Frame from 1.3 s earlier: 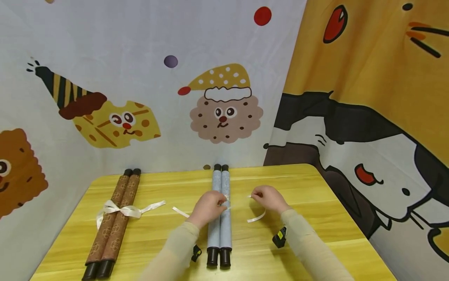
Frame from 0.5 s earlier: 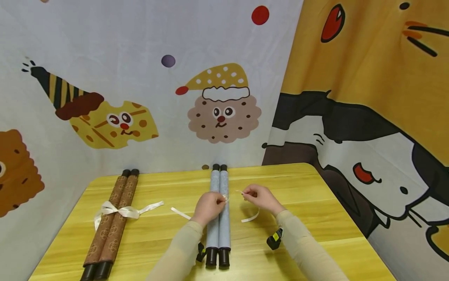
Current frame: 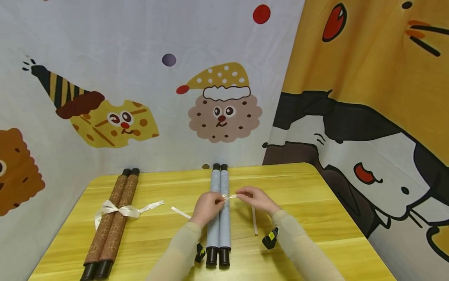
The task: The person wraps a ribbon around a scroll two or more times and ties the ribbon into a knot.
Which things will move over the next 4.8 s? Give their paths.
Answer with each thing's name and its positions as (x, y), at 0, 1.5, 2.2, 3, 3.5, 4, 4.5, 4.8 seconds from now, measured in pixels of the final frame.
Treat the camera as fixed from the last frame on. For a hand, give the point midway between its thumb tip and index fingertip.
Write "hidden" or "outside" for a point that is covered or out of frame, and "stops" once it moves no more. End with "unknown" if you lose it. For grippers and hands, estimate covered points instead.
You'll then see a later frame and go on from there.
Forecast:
left hand: (226, 203) (220, 198) (218, 197) (217, 195) (222, 199) stops
right hand: (238, 195) (230, 195) (222, 196) (226, 199) (228, 203) stops

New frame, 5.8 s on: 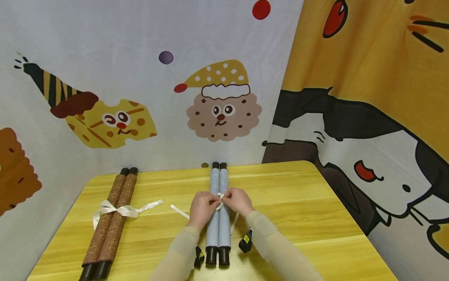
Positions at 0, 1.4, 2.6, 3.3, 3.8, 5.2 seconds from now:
cream ribbon of the blue scroll: (220, 201) (221, 201) (217, 203) (218, 203) (217, 202) (210, 203)
left hand: (220, 202) (220, 202) (207, 203) (211, 191) (216, 192) (211, 193)
right hand: (225, 201) (224, 196) (226, 193) (222, 192) (219, 191) (212, 205)

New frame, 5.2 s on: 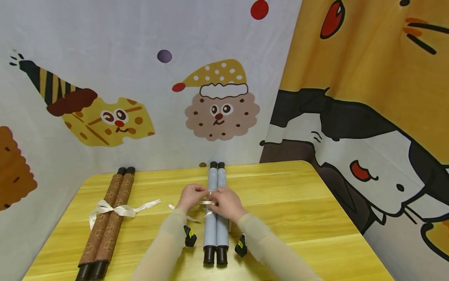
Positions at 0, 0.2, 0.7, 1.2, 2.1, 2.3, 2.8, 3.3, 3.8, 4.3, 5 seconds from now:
left hand: (209, 193) (209, 193) (206, 194) (203, 196) (187, 196) (184, 196) (182, 198) (178, 196) (177, 197) (187, 194) (202, 209)
right hand: (210, 204) (211, 205) (214, 203) (228, 199) (225, 198) (221, 199) (227, 207) (233, 205) (231, 207) (233, 199) (230, 205)

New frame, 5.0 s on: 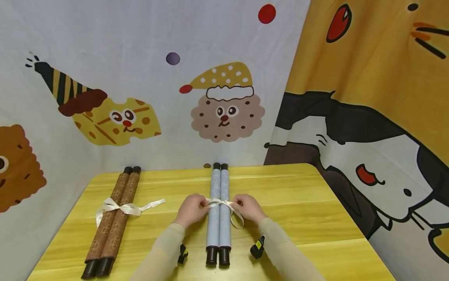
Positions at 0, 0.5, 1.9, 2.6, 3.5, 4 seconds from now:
left hand: (207, 210) (195, 210) (210, 205) (212, 197) (213, 200) (207, 202)
right hand: (234, 207) (258, 207) (234, 208) (229, 201) stops

